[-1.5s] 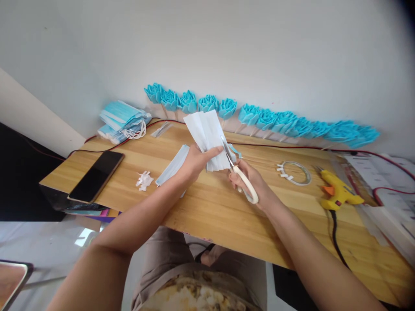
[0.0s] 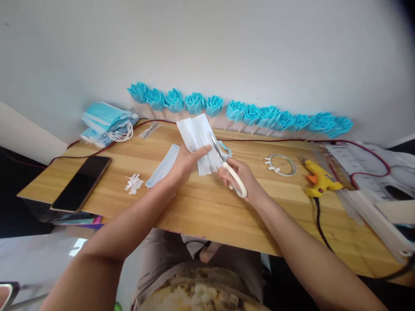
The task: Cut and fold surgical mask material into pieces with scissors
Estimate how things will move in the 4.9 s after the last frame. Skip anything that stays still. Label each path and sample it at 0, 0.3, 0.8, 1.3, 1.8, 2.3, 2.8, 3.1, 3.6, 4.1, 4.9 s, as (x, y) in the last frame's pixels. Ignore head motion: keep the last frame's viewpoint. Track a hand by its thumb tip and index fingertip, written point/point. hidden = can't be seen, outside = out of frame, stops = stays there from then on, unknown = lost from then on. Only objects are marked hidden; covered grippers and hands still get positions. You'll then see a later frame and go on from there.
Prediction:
white-handled scissors: (228, 168) (228, 168) (229, 168) (229, 167) (228, 161) (263, 159) (302, 189) (275, 180) (230, 166) (232, 172) (232, 172)
pleated mask sheet, white and blue: (200, 143) (200, 143) (201, 142) (202, 143) (200, 139) (228, 134) (258, 160) (240, 152) (205, 144) (207, 148) (208, 150)
left hand: (213, 145)/(209, 144) (214, 145)/(208, 143) (214, 144)/(208, 142) (213, 144)/(208, 143) (208, 138)/(207, 138) (220, 149)/(223, 150) (235, 176)/(240, 170) (232, 172)/(237, 149) (213, 142)/(211, 142) (217, 148)/(212, 148) (217, 148)/(212, 148)
right hand: (213, 170)/(221, 172) (213, 169)/(222, 173) (213, 170)/(222, 172) (212, 170)/(222, 172) (213, 163)/(224, 169) (246, 159)/(254, 171) (282, 187)/(288, 200) (253, 182)/(266, 192) (216, 167)/(226, 172) (219, 172)/(223, 175) (219, 173)/(224, 178)

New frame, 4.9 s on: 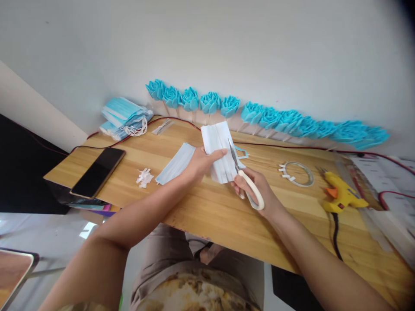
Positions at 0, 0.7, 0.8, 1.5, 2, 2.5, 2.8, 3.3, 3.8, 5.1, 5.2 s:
pleated mask sheet, white and blue: (220, 151) (220, 152) (220, 152) (218, 153) (222, 159) (222, 159) (222, 159) (222, 160) (220, 160) (225, 168) (225, 167)
right hand: (230, 176)/(234, 182) (229, 176)/(238, 185) (228, 176)/(239, 186) (226, 179)/(237, 185) (229, 179)/(235, 182) (227, 180)/(237, 183) (226, 179)/(237, 185) (227, 179)/(239, 186) (226, 179)/(237, 186) (227, 179)/(241, 186) (227, 179)/(241, 187)

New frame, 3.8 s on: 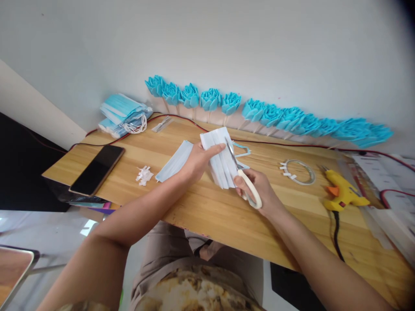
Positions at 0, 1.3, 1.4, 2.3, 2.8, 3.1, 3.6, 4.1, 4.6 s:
pleated mask sheet, white and blue: (220, 158) (226, 165) (226, 165) (227, 169) stops
left hand: (228, 144)/(224, 145) (234, 152)/(228, 153) (234, 152)/(228, 153) (233, 149)/(227, 152) (234, 151)/(226, 153) (234, 149)/(227, 153) (234, 148)/(225, 154) stops

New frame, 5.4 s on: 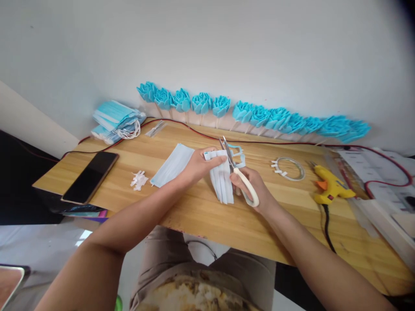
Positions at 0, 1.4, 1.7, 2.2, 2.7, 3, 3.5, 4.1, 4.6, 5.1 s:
white-handled scissors: (239, 173) (250, 192) (250, 192) (250, 192) (250, 192) (250, 192) (259, 192) (292, 202) (251, 177) (241, 174)
pleated mask sheet, white and blue: (220, 176) (219, 166) (221, 148) (222, 149) (222, 175) (214, 212) stops
thin mask edge strips: (238, 155) (238, 155) (238, 155) (238, 155) (238, 155) (238, 155) (244, 160) (246, 139) (101, 117) (129, 153)
left hand: (228, 157)/(215, 163) (224, 147)/(217, 148) (214, 140)/(215, 143) (205, 136)/(205, 145) (224, 155)/(220, 163) (221, 159)/(221, 158) (238, 150)/(238, 144) (229, 129)/(227, 132) (93, 116)/(88, 126) (123, 149)/(110, 161)
right hand: (223, 176)/(234, 182) (227, 162)/(227, 168) (241, 144)/(237, 152) (247, 148)/(243, 155) (265, 141)/(259, 148) (259, 160)/(257, 161) (252, 189)/(249, 176) (277, 198)/(276, 176) (258, 180)/(260, 170) (247, 181)/(249, 174)

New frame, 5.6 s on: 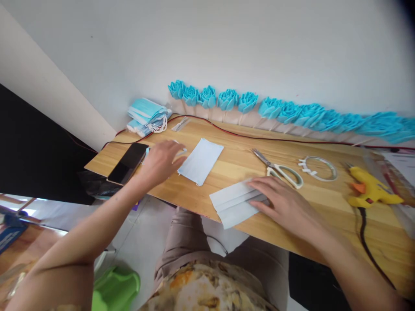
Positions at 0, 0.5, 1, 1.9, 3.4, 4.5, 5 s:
pleated mask sheet, white and blue: (236, 203) (236, 196) (241, 191) (242, 188) (260, 153) (270, 141) (266, 143)
flat pale blue mask sheet: (201, 161) (221, 158) (235, 161) stops
thin mask edge strips: (181, 151) (163, 154) (175, 147) (174, 157) stops
left hand: (183, 156)/(184, 149) (211, 160)/(216, 149) (174, 153)/(169, 151) (239, 162)/(243, 150) (244, 132)/(239, 142) (248, 136)/(241, 146) (251, 136)/(245, 145)
right hand: (251, 199)/(246, 186) (241, 194)/(235, 185) (243, 187)/(238, 182) (246, 172)/(246, 170) (286, 139)/(277, 156) (290, 137)/(289, 159) (284, 137)/(276, 150)

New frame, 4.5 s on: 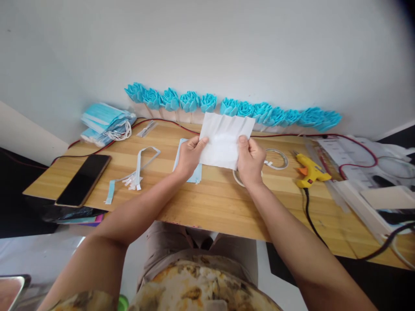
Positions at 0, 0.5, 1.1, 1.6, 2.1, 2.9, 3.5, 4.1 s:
pleated mask sheet, white and blue: (225, 141) (223, 142) (217, 140) (215, 149) (218, 145) (213, 155) (207, 148) (223, 156)
left hand: (209, 137)/(205, 146) (211, 137)/(209, 145) (209, 137)/(208, 137) (199, 128)/(202, 140) (209, 139)/(206, 129) (216, 146)/(211, 121) (208, 136)/(198, 113) (216, 148)/(225, 124)
right hand: (242, 135)/(246, 154) (239, 135)/(237, 147) (231, 140)/(230, 141) (237, 140)/(235, 143) (233, 141)/(235, 129) (222, 149)/(218, 138) (221, 151)/(220, 152) (227, 144)/(228, 150)

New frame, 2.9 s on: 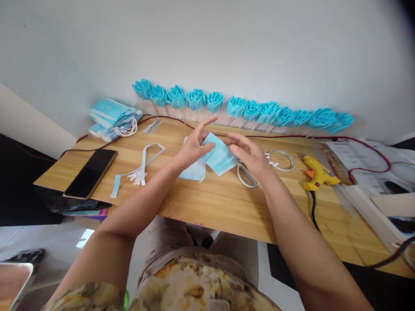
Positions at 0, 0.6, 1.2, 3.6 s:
pleated mask sheet, white and blue: (219, 154) (213, 147) (228, 155) (224, 154)
left hand: (222, 144)/(218, 119) (214, 134)/(205, 111) (223, 146)/(232, 122) (216, 263)/(220, 258)
right hand: (227, 147)/(223, 137) (226, 150)/(225, 151) (233, 143)/(233, 149) (235, 144)/(234, 152)

